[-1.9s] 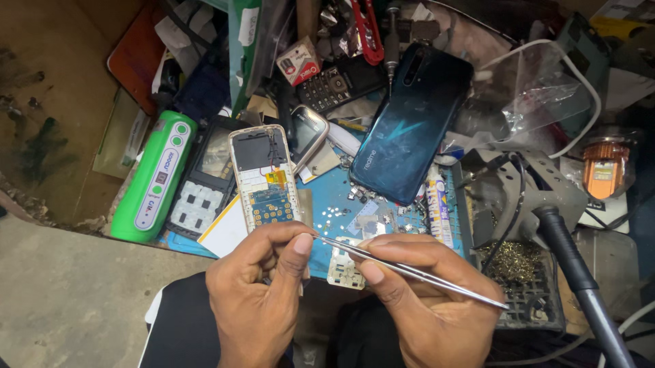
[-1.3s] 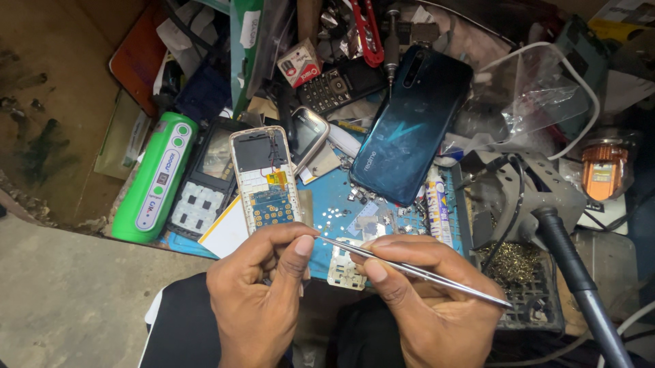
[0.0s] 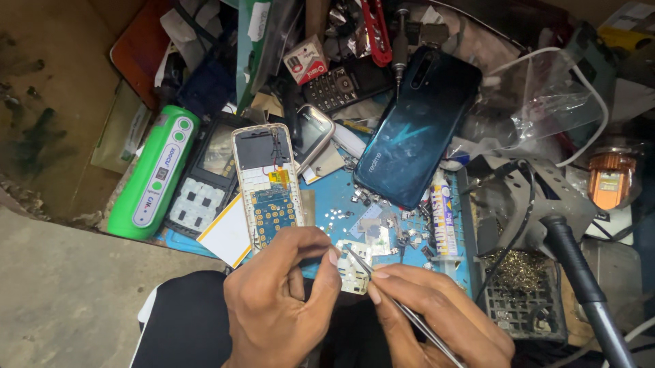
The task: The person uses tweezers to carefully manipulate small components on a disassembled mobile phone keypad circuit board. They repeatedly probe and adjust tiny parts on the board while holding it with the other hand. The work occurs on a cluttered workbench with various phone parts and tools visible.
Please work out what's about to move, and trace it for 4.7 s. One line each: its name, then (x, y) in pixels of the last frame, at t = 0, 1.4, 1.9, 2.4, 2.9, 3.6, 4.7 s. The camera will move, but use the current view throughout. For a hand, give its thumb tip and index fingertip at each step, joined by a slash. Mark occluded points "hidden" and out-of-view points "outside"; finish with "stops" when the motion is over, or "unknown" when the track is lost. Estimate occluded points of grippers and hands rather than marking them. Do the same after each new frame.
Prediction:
metal tweezers: (406, 312) (396, 313) (397, 313) (398, 312) (400, 313) (415, 297) (402, 305)
left hand: (333, 253)/(319, 237) (328, 250)/(319, 237) (327, 250)/(318, 238) (329, 249)/(319, 238) (330, 248)/(318, 237) (319, 254)/(309, 243) (324, 264)/(339, 246)
right hand: (378, 287)/(383, 277) (366, 291)/(370, 273) (366, 287)/(374, 272) (366, 285)/(374, 270) (367, 286)/(375, 271) (381, 283)/(381, 265) (361, 299)/(363, 285)

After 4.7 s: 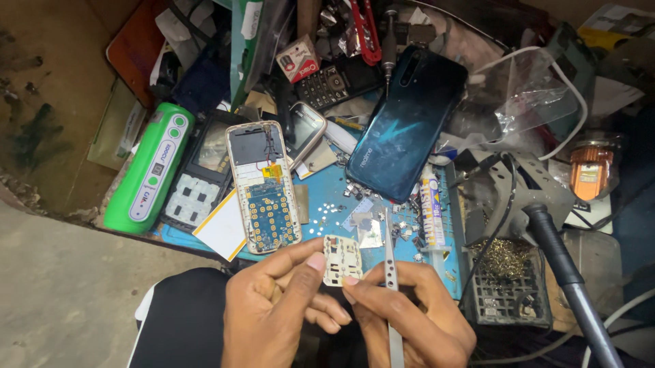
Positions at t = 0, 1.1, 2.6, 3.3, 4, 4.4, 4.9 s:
metal tweezers: (393, 298) (453, 292) (428, 298) (433, 293) (437, 298) (439, 298) (433, 287)
left hand: (316, 261)/(331, 243) (317, 252)/(327, 232) (322, 246)/(335, 237) stops
right hand: (353, 294)/(355, 280) (397, 262)/(400, 243) (376, 274)/(387, 265) (379, 276)/(389, 260) (389, 270)/(402, 264) (377, 271)/(387, 262) (378, 268)/(389, 255)

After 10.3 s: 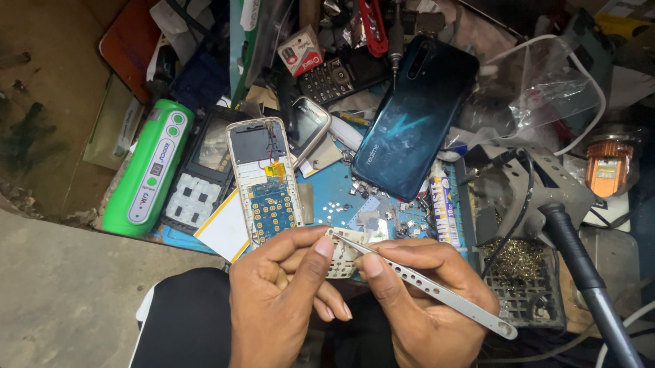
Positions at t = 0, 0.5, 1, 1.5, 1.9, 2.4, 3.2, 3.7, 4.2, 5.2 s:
metal tweezers: (424, 283) (428, 286) (428, 280) (424, 279) (422, 281) (422, 280) (423, 283) (421, 285) (432, 284) (435, 276)
small white keypad membrane: (343, 254) (342, 250) (344, 250) (344, 251) (344, 251) (343, 250) (344, 250) (342, 250) (342, 252) (328, 266)
left hand: (325, 245)/(335, 229) (319, 243)/(335, 225) (322, 244)/(335, 227) (321, 245)/(334, 226) (321, 245)/(334, 226) (321, 244)/(334, 225) (321, 244)/(335, 226) (321, 244)/(335, 226) (318, 246)/(332, 228) (307, 258)/(315, 241)
right hand: (372, 263)/(387, 254) (374, 263)/(388, 253) (377, 260)/(390, 246) (371, 261)/(383, 249) (368, 261)/(380, 249) (370, 261)/(381, 249) (369, 262)/(383, 251) (366, 263)/(380, 254) (378, 263)/(394, 247) (382, 251)/(392, 233)

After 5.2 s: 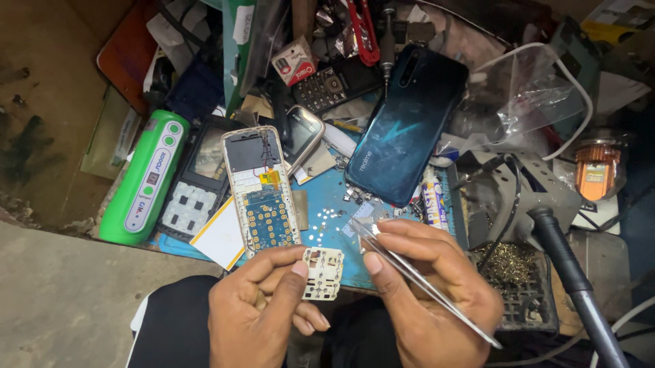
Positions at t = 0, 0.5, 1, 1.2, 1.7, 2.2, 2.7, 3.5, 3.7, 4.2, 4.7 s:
metal tweezers: (425, 283) (408, 283) (403, 281) (403, 283) (403, 283) (433, 302) (420, 295) (420, 292) (418, 288) stops
small white keypad membrane: (321, 274) (322, 274) (321, 275) (321, 275) (321, 273) (323, 266) (327, 262) stops
left hand: (300, 267)/(308, 249) (301, 268)/(309, 251) (301, 266)/(308, 251) (301, 267)/(309, 251) (299, 268)/(309, 250) (301, 261)/(308, 243) (303, 262)/(313, 239) (313, 261)/(322, 240) stops
right hand: (373, 259)/(383, 241) (365, 261)/(374, 248) (364, 261)/(372, 248) (364, 262)/(373, 250) (364, 262)/(372, 253) (383, 275)/(392, 266) (375, 277)/(383, 269) (374, 273)/(382, 264) stops

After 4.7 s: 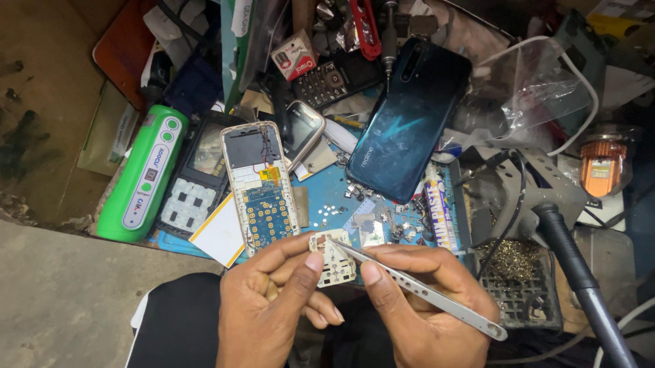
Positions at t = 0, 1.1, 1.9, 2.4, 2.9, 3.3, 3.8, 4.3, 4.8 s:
right hand: (373, 271)/(383, 260) (369, 278)/(380, 269) (368, 276)/(379, 267) (368, 276)/(378, 268) (367, 276)/(378, 267) (368, 276)/(379, 269) (368, 280)/(379, 271) stops

